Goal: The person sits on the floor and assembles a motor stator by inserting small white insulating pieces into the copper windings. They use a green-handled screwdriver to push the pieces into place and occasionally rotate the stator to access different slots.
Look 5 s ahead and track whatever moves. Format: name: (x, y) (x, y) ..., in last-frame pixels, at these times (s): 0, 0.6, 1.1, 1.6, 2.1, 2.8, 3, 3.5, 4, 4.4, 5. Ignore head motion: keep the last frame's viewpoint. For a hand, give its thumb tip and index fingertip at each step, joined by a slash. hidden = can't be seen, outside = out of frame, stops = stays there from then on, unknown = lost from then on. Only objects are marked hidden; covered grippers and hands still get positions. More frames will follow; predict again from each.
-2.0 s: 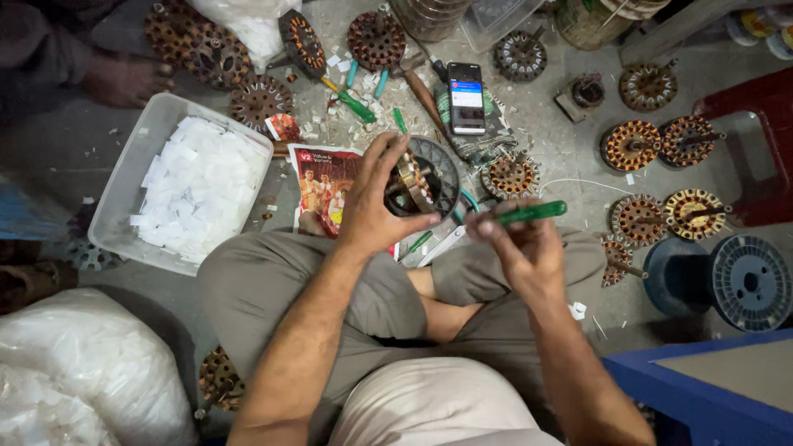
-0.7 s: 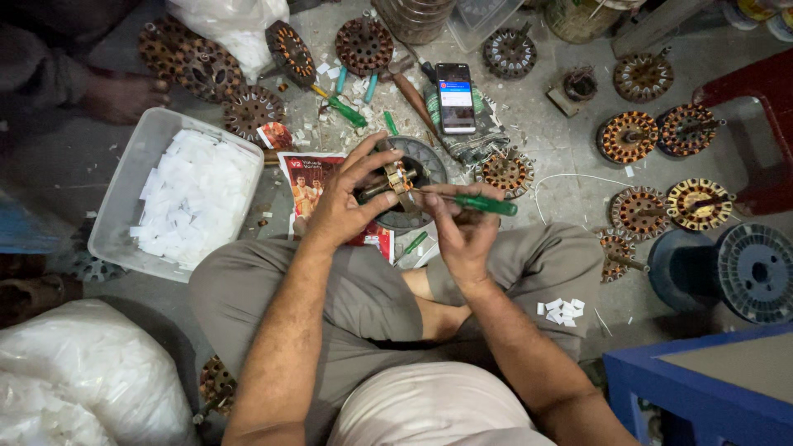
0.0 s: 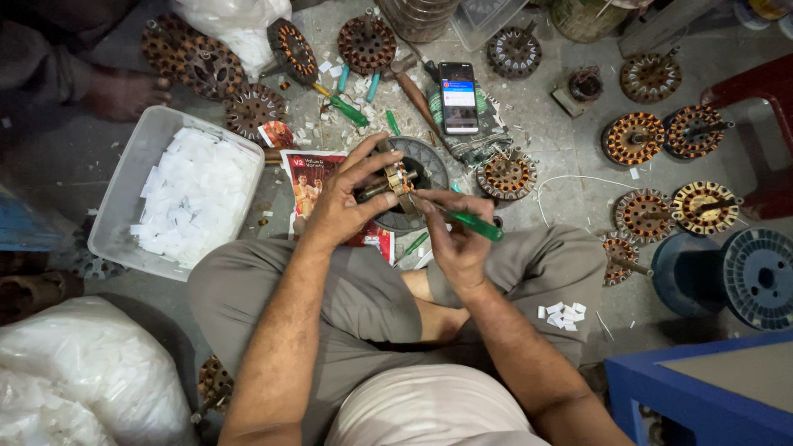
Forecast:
green-handled screwdriver: (463, 219) (461, 198) (447, 187) (448, 128) (450, 131) (443, 160) (453, 164) (457, 145) (458, 145) (451, 154) (430, 317)
left hand: (395, 202)/(398, 156) (416, 220)/(393, 185) (415, 218)/(393, 194) (415, 218)/(394, 193) (415, 221)/(396, 194) (414, 218)/(396, 194) (414, 218)/(394, 195) (414, 218)/(395, 192) (414, 218)/(390, 196) (414, 219)/(396, 191) (397, 212)/(377, 195)
right hand: (428, 205)/(454, 201) (427, 198)/(448, 181) (417, 187)/(435, 174) (419, 170)/(430, 127) (420, 169)/(433, 135) (414, 182)/(424, 165) (418, 185)/(431, 165) (423, 172)/(440, 145) (425, 172)/(442, 145) (419, 182)/(434, 154) (460, 343)/(456, 323)

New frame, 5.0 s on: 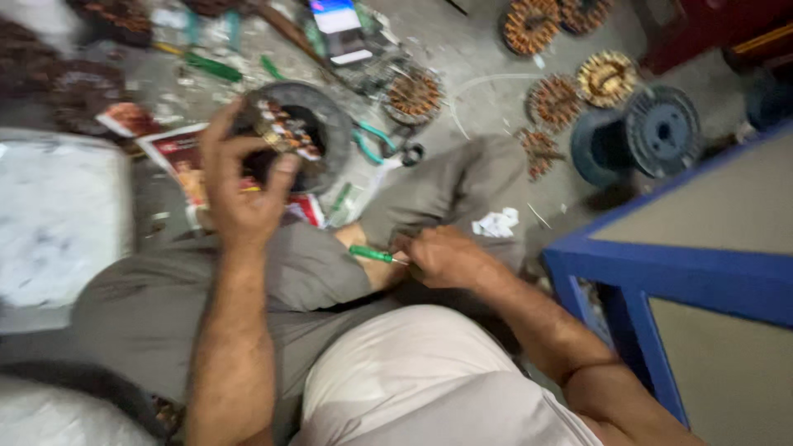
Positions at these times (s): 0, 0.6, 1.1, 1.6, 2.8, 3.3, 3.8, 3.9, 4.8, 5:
copper-wound stator with white insulation: (285, 130) (289, 124) (289, 124) (289, 124) (277, 117) stops
small white insulating piece: hidden (484, 227) (438, 230) (375, 229) (291, 118) (290, 119) (288, 121) (289, 120) (281, 114) (281, 117)
left hand: (295, 156)/(263, 144) (277, 166)/(249, 158) (416, 250)/(408, 231) (368, 243)/(362, 233) (272, 135)/(248, 73) (272, 135)/(249, 74) (274, 133)/(249, 74) (274, 133)/(249, 74) (283, 142)/(248, 73) (281, 142)/(246, 74)
right hand: (411, 270)/(402, 253) (485, 230)/(491, 215) (455, 236)/(442, 214) (387, 233)/(378, 206) (306, 127)/(293, 110) (309, 125)/(293, 110) (307, 125)/(290, 110) (306, 124)/(290, 108) (302, 127)/(285, 114) (303, 131)/(290, 121)

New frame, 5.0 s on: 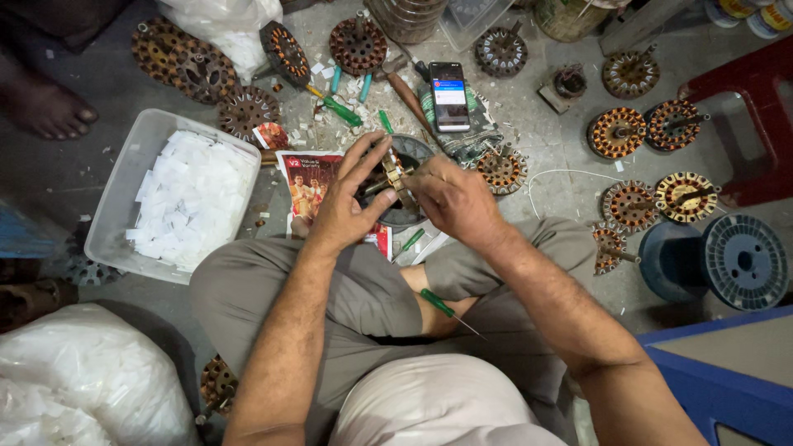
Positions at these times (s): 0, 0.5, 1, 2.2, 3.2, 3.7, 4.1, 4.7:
brownish stator with old copper windings: (219, 385) (219, 385) (219, 385) (219, 385) (219, 385) (228, 382) (156, 397) (364, 295)
left hand: (395, 197)/(388, 140) (394, 194)/(384, 138) (392, 192)/(386, 135) (394, 184)/(384, 177) (260, 367)/(252, 367) (207, 400)/(193, 400) (131, 411)/(105, 424) (332, 273)/(302, 277)
right hand: (415, 192)/(408, 182) (417, 191)/(408, 175) (412, 189)/(406, 175) (401, 181)/(402, 164) (436, 278)/(439, 273) (412, 304)/(412, 295) (404, 306)/(403, 295) (394, 380)/(378, 211)

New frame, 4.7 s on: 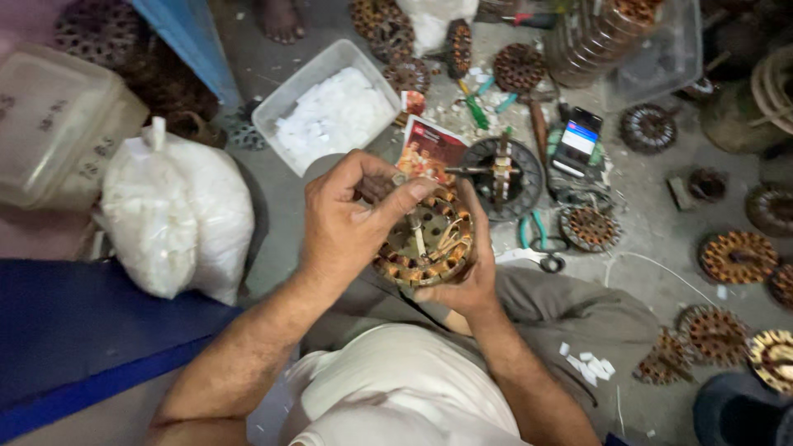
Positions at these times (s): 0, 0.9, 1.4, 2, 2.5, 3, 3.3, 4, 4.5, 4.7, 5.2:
brownish stator with old copper windings: (423, 234) (412, 206) (408, 215) (405, 216) (403, 213) (404, 216) (407, 218) (404, 220) (403, 217) (403, 217) (393, 216)
left hand: (419, 188)/(396, 182) (367, 227)/(408, 186) (373, 217)/(401, 180) (355, 198)/(419, 196) (352, 193)/(419, 192) (356, 195)/(415, 186) (359, 196)/(424, 192) (378, 222)/(410, 183) (402, 252)/(400, 169) (406, 255)/(400, 170) (400, 251)/(392, 175)
right hand: (413, 298)/(466, 181) (425, 261)/(447, 197) (441, 234)/(427, 215) (439, 241)/(430, 215) (436, 240)/(426, 217) (482, 260)/(582, 210) (489, 296)/(653, 233) (417, 239)/(424, 228) (418, 237)/(419, 227) (420, 242)/(425, 231) (417, 257)/(424, 228)

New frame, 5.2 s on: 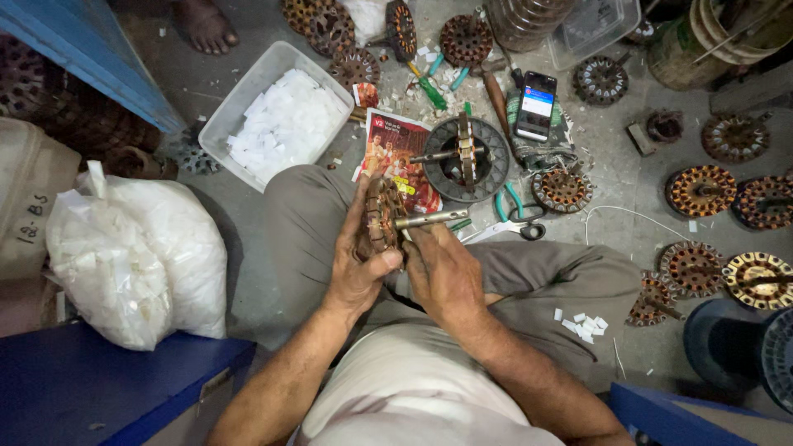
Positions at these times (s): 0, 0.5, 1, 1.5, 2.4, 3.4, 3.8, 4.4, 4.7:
brownish stator with old copper windings: (379, 221) (368, 208) (377, 214) (377, 227) (378, 225) (382, 229) (376, 223) (372, 224) (328, 212)
left hand: (395, 258)/(370, 178) (378, 235)/(359, 165) (386, 235)/(370, 171) (386, 235)/(368, 176) (375, 222)/(368, 172) (368, 218)/(372, 173) (363, 213)/(373, 171) (336, 201)/(383, 189) (275, 193)/(331, 166)
right hand: (412, 258)/(413, 227) (412, 247)/(403, 221) (410, 241)/(406, 224) (412, 262)/(399, 231) (405, 255)/(401, 231) (407, 269)/(399, 247) (406, 265)/(405, 237) (425, 279)/(410, 258) (519, 271)/(488, 251)

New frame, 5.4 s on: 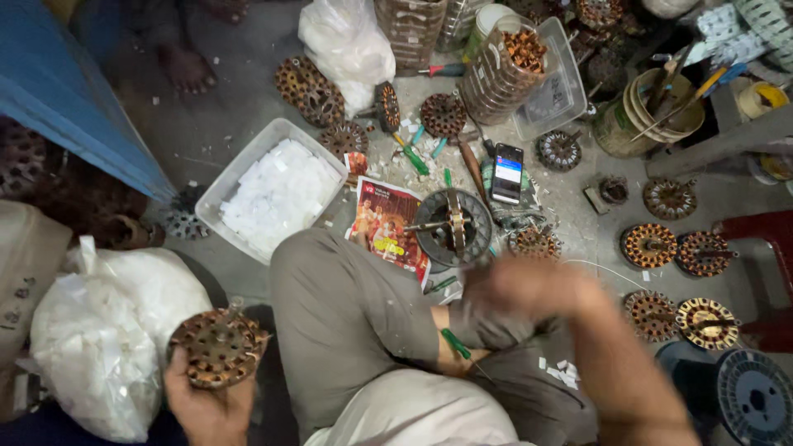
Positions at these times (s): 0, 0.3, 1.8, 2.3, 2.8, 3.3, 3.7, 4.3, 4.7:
copper-wound stator with white insulation: (456, 222) (456, 222) (456, 222) (456, 222) (456, 222) (456, 222) (454, 217) (498, 210) (537, 206)
brownish stator with old copper windings: (218, 347) (228, 335) (336, 209) (395, 150) (410, 149) (404, 154) stops
left hand: (176, 352)/(198, 319) (189, 338)/(207, 309) (318, 189)/(320, 179) (396, 107)/(393, 103) (422, 116)/(424, 119) (429, 184)/(422, 159) (453, 264)/(440, 183) (452, 257)/(447, 181) (411, 224)/(408, 188)
right hand: (485, 308)/(473, 306) (508, 20)/outside (464, 341)/(458, 324) (454, 332)/(442, 326) (455, 339)/(446, 328) (498, 348)/(491, 328) (503, 355)/(501, 338) (494, 365)/(495, 341) (552, 291)/(600, 237)

